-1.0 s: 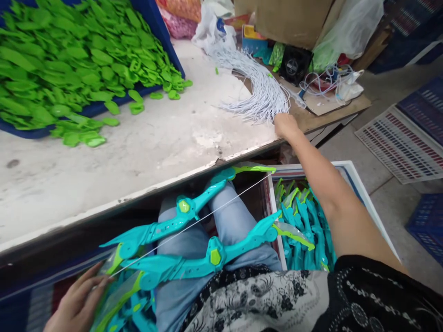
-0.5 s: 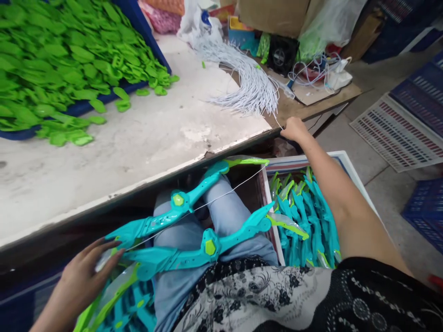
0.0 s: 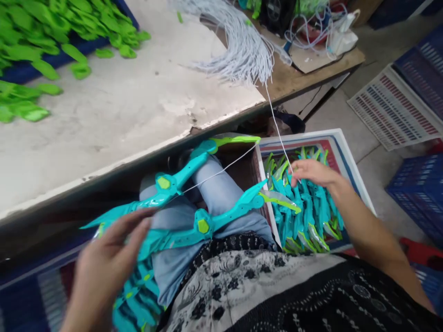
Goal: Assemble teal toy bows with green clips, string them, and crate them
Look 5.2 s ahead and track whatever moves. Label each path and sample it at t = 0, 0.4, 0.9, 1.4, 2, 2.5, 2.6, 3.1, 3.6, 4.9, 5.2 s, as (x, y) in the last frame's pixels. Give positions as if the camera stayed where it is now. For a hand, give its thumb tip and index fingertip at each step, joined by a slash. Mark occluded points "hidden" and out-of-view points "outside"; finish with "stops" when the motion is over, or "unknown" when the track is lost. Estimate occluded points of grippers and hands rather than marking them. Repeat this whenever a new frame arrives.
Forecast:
teal toy bow with green tips: (202, 226) (202, 226) (202, 226) (202, 226) (205, 222) (208, 215) (208, 215) (210, 235) (209, 239) (164, 301) (150, 313)
white bow string: (278, 131) (281, 146) (300, 205) (297, 213) (214, 248) (203, 277) (195, 285) (150, 314) (136, 304) outside outside
right hand: (288, 173)/(288, 173) (308, 217)/(306, 217) (306, 217)/(302, 216) (299, 216)/(297, 213) (300, 203)/(304, 185) (179, 248)/(159, 243) (186, 246)/(162, 242) (192, 246)/(182, 225) (186, 256)/(181, 232) outside outside

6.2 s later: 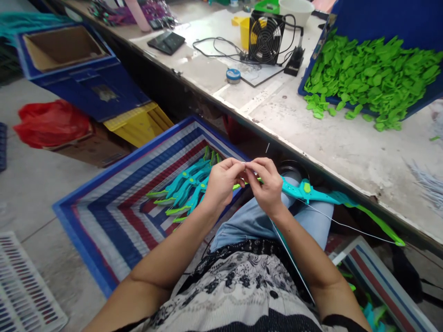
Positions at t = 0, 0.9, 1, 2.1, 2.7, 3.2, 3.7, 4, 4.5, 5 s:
teal toy bow with green tips: (289, 251) (287, 268) (286, 269) (287, 237) stops
teal toy bow with green tips: (306, 191) (306, 191) (306, 191) (310, 194) (312, 197) (315, 203) (311, 203) (309, 202) (314, 202) (311, 205)
white bow string: (287, 254) (257, 244) (256, 248) (277, 270) stops
white bow string: (329, 218) (329, 218) (329, 218) (329, 218) (344, 232) (354, 223) (337, 206) (329, 204) (330, 206) (310, 205)
left hand: (249, 164)/(243, 169) (235, 186)/(238, 188) (233, 189)/(237, 191) (204, 204)/(203, 203) (274, 183)/(273, 184) (292, 180)/(290, 177) (267, 148)/(262, 151) (265, 143)/(263, 146) (270, 139)/(265, 137) (263, 153)/(259, 152)
right hand: (250, 168)/(242, 163) (237, 182)/(234, 186) (235, 186)/(231, 189) (291, 196)/(293, 185) (294, 194)/(298, 187) (303, 200)/(300, 196) (304, 201)/(299, 201) (304, 201)/(298, 200) (302, 203)/(297, 201) (275, 163)/(272, 157)

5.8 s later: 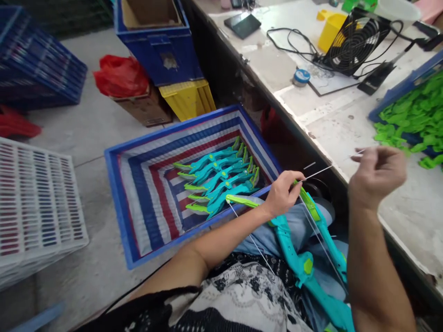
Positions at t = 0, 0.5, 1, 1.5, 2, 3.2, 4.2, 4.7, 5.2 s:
teal toy bow with green tips: (306, 267) (306, 267) (306, 267) (306, 267) (306, 267) (307, 266) (252, 215) (230, 198) (219, 189)
teal toy bow with green tips: (336, 256) (347, 260) (355, 262) (356, 266) (360, 273) (338, 259) (261, 208) (233, 193) (220, 185)
white bow string: (270, 267) (270, 267) (270, 267) (270, 267) (270, 267) (294, 286) (284, 194) (236, 184) (213, 179)
white bow string: (318, 235) (334, 269) (343, 282) (352, 300) (352, 303) (338, 224) (292, 194) (240, 183) (215, 177)
left hand: (299, 184)/(307, 187) (289, 175)/(290, 177) (301, 175)/(292, 177) (302, 184)/(299, 185) (300, 187)/(298, 191) (295, 251)/(303, 246) (243, 205)/(256, 197) unknown
right hand: (370, 149)/(359, 153) (294, 182)/(292, 183) (298, 179)/(294, 168) (300, 179)/(293, 183) (303, 185)/(295, 189) (343, 268)/(333, 245) (403, 229)/(395, 223) (272, 136)/(269, 131) (271, 157)/(272, 149)

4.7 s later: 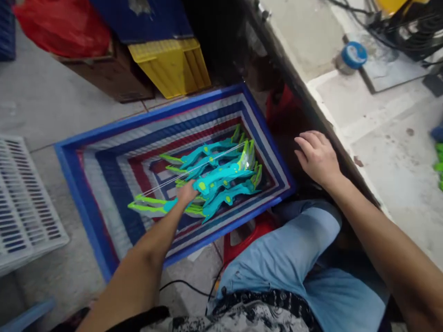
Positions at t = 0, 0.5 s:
teal toy bow with green tips: (230, 209) (216, 189)
teal toy bow with green tips: (234, 203) (217, 184)
white bow string: (239, 195) (209, 173)
white bow string: (243, 190) (212, 173)
right hand: (297, 151)/(292, 140) (282, 161)/(283, 150)

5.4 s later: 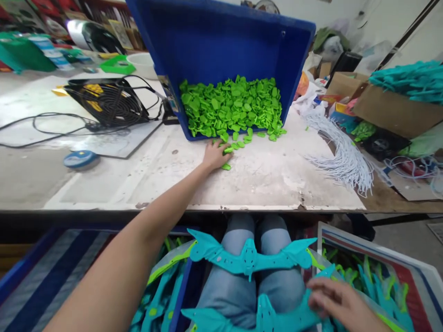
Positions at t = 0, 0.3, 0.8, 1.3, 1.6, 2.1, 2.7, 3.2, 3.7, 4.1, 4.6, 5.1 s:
teal toy bow with green tips: (249, 258) (249, 258) (249, 258) (257, 262) (261, 247) (269, 256) (268, 253) (264, 256) (262, 254) (266, 264) (262, 253) (262, 253)
handful of green plastic clips: (232, 150) (249, 172) (246, 170) stops
green plastic clip: hidden hidden (259, 184) (284, 247) (292, 273) (270, 259) (267, 260) (263, 264) hidden hidden hidden hidden
green plastic clip: (226, 167) (238, 193) (240, 193) (240, 193) (240, 193) (240, 193) (240, 193) (240, 193) (240, 191) (261, 239) (263, 249) (263, 251)
left hand: (233, 154)/(232, 146) (250, 181)/(254, 160) (240, 225)/(242, 218) (251, 277)/(261, 252) (265, 255)/(263, 243) (269, 245)/(261, 252) (272, 258)/(263, 250) (266, 262)/(262, 248) (264, 270)/(268, 253) (267, 245)/(264, 246) (257, 241)/(261, 241) (266, 254)/(264, 244)
right hand: (306, 290)/(298, 287) (268, 186)/(263, 182) (258, 190)/(255, 181) (283, 253)/(280, 242) (291, 279)/(288, 266) (269, 265)/(268, 254) (262, 263)/(277, 255) (264, 269)/(264, 245) (240, 195)/(240, 193) (264, 239)/(264, 234) (263, 245)/(262, 246) (265, 248)/(263, 240)

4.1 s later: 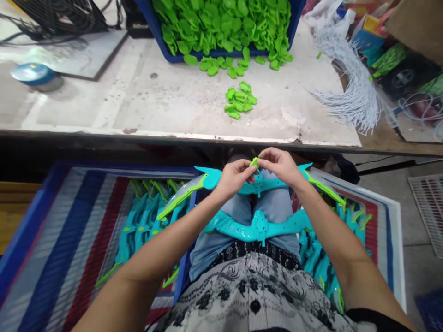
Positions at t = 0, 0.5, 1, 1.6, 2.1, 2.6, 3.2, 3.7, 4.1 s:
teal toy bow with green tips: (260, 226) (260, 226) (260, 226) (260, 226) (260, 226) (261, 224) (265, 208) stops
green plastic clip: (254, 163) (256, 179) (257, 181) (256, 184) (256, 180) stops
green plastic clip: hidden hidden hidden (247, 107) (247, 107) (263, 173) (286, 226) (267, 216) (263, 215)
left hand: (259, 165)/(257, 170) (251, 171)/(255, 173) (259, 180)/(257, 176) (260, 180)/(257, 176) (257, 184)/(256, 182) (260, 226)/(261, 206) (268, 212)/(258, 213) (270, 206)/(257, 210) (266, 216)/(257, 210)
right hand: (257, 160)/(258, 159) (256, 175)/(256, 176) (258, 177)/(257, 172) (254, 184)/(255, 168) (240, 120)/(242, 121) (266, 169)/(261, 170) (286, 229)/(285, 225) (266, 218)/(268, 216) (261, 218)/(267, 217)

